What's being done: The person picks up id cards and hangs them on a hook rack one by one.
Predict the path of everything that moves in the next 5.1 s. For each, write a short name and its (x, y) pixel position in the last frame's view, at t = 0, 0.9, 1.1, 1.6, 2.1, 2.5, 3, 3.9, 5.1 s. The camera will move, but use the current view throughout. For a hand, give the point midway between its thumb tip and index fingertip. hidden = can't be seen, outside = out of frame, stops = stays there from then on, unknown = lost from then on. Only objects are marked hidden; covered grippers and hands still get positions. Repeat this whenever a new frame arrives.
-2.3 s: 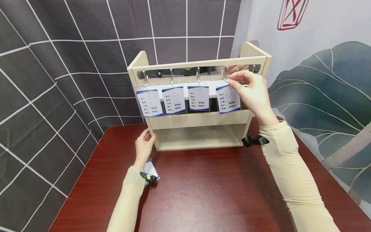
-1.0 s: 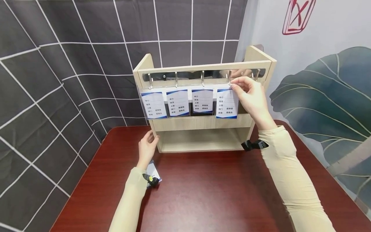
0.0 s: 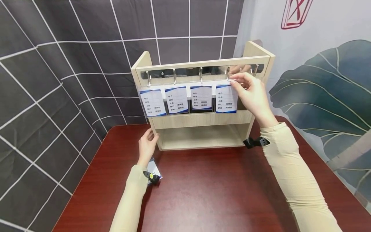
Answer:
white and blue ID card: (152, 171) (152, 171) (152, 171) (152, 171) (152, 171) (152, 171) (152, 171) (152, 171) (164, 170)
left hand: (159, 130) (159, 130) (159, 131) (159, 131) (158, 132) (154, 124) (152, 114) (155, 112) (155, 112)
right hand: (234, 78) (242, 87) (242, 90) (241, 101) (228, 119) (211, 134) (186, 158) (161, 162) (170, 165)

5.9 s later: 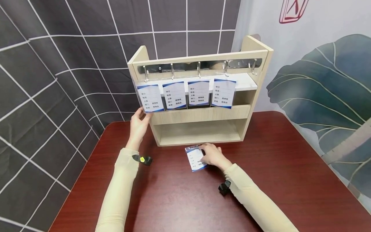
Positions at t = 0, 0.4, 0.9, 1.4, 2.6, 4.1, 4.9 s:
white and blue ID card: (196, 158) (207, 157) (206, 158) (206, 159) (207, 161) (211, 161) (223, 161)
right hand: (202, 155) (215, 154) (210, 150) (208, 153) (213, 154) (217, 151) (230, 150)

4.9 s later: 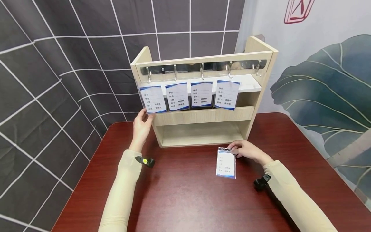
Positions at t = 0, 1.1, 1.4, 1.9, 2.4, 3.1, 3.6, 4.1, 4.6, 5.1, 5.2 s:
white and blue ID card: (226, 163) (246, 133) (250, 119) (257, 99) (257, 95) (255, 92) (255, 93) (256, 93) stops
right hand: (233, 152) (256, 119) (262, 105) (271, 84) (272, 79) (268, 77) (267, 76) stops

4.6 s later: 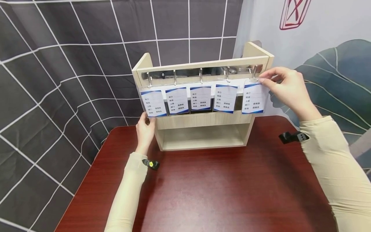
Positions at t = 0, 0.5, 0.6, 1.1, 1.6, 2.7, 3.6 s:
right hand: (264, 77) (264, 77) (263, 78) (264, 79) (264, 78) (262, 79) (271, 82)

